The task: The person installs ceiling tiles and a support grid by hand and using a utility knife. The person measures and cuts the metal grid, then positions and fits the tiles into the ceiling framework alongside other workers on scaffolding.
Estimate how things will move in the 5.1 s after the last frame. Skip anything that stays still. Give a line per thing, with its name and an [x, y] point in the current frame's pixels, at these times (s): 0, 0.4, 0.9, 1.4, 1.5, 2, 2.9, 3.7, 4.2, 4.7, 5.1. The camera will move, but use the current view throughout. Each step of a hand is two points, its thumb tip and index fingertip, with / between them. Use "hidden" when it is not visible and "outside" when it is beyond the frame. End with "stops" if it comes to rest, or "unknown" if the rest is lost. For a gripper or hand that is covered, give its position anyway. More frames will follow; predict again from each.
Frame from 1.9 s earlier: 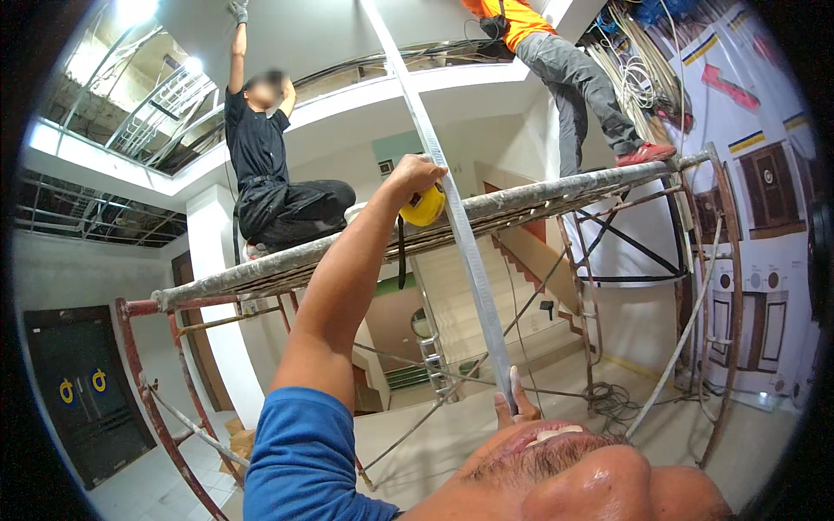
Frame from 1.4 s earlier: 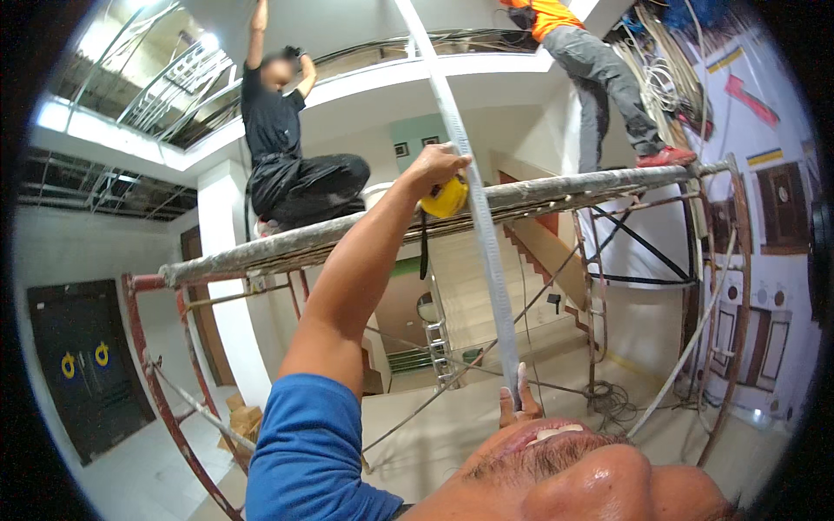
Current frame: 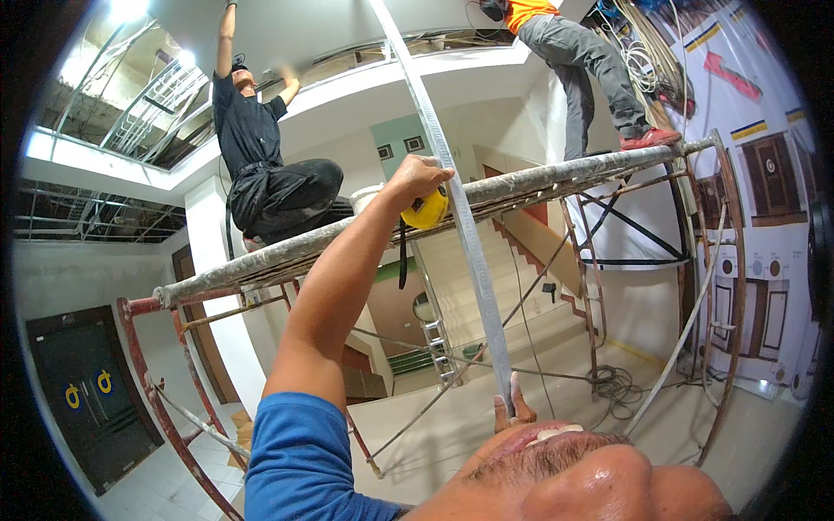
long silver metal channel: [455, 190] [454, 190] [453, 187] [458, 188] [456, 188] [456, 180] [458, 172] [460, 170] [466, 171] stops
yellow tape measure: [425, 208] [422, 208] [422, 206] [424, 207] [422, 207] [430, 196] [433, 187] [434, 183] [437, 182] stops
left hand: [456, 171]/[447, 172] [453, 168]/[445, 172] [453, 165]/[441, 165] [456, 164]/[445, 167] [453, 163]/[444, 166] [450, 154]/[445, 158] [448, 139]/[446, 159] [453, 141]/[447, 156] [456, 142]/[455, 147] stops

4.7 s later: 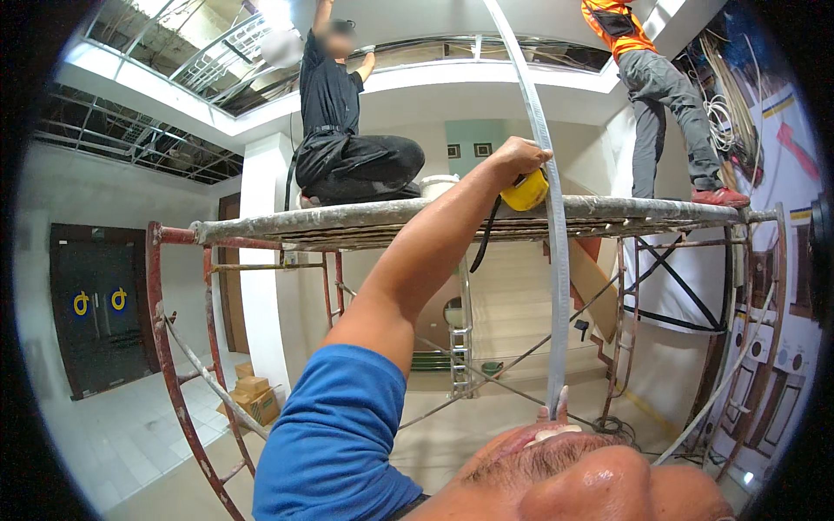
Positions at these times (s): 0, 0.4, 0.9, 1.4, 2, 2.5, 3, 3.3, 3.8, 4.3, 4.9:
long silver metal channel: [553, 182] [553, 185] [551, 187] [558, 190] [559, 184] [560, 183] [557, 183] [558, 184] [559, 183] [561, 184] [580, 186]
yellow tape measure: [524, 190] [524, 189] [526, 182] [528, 185] [532, 188] [534, 183] [533, 183] [532, 182] [531, 185] [530, 184] [548, 178]
left hand: [554, 153]/[549, 158] [551, 151]/[545, 160] [547, 145]/[540, 154] [551, 153]/[543, 160] [552, 153]/[544, 161] [553, 143]/[548, 158] [549, 141]/[547, 149] [550, 137]/[548, 145] [550, 139]/[548, 148] [553, 138]/[548, 146] [570, 136]/[566, 145]
right hand: [541, 409]/[565, 385] [542, 410]/[563, 386] [546, 415]/[564, 396] [549, 420]/[568, 398] [554, 423]/[575, 399] [558, 414]/[583, 390] [553, 414]/[575, 392] [556, 414]/[579, 391] [556, 420]/[577, 396] [559, 420]/[579, 396] [567, 420]/[590, 395]

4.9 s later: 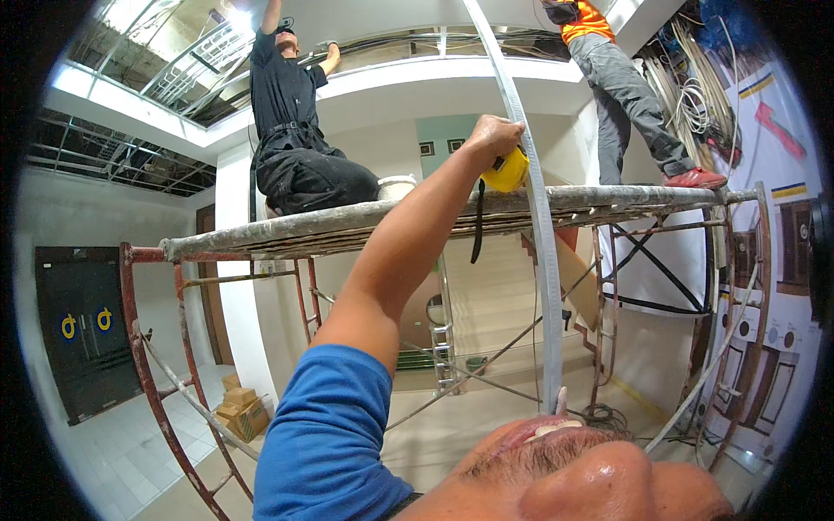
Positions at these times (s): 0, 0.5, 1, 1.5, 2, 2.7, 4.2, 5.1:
long silver metal channel: [536, 176] [548, 177] [562, 192] [551, 183] [550, 176] [550, 171] [553, 197] [551, 182]
yellow tape measure: [504, 171] [520, 172] [525, 186] [499, 163] [500, 166] [496, 168] [483, 152] [491, 161]
left hand: [525, 125]/[522, 135] [540, 128]/[531, 133] [563, 159]/[524, 124] [553, 168]/[521, 118] [554, 166]/[525, 130] [549, 162]/[523, 130] stops
right hand: [539, 418]/[563, 391] [557, 394]/[578, 368] [567, 397]/[590, 370] [559, 393]/[568, 371] [551, 392]/[558, 373] [563, 385]/[573, 362] [555, 396]/[572, 368] [555, 393]/[569, 366]

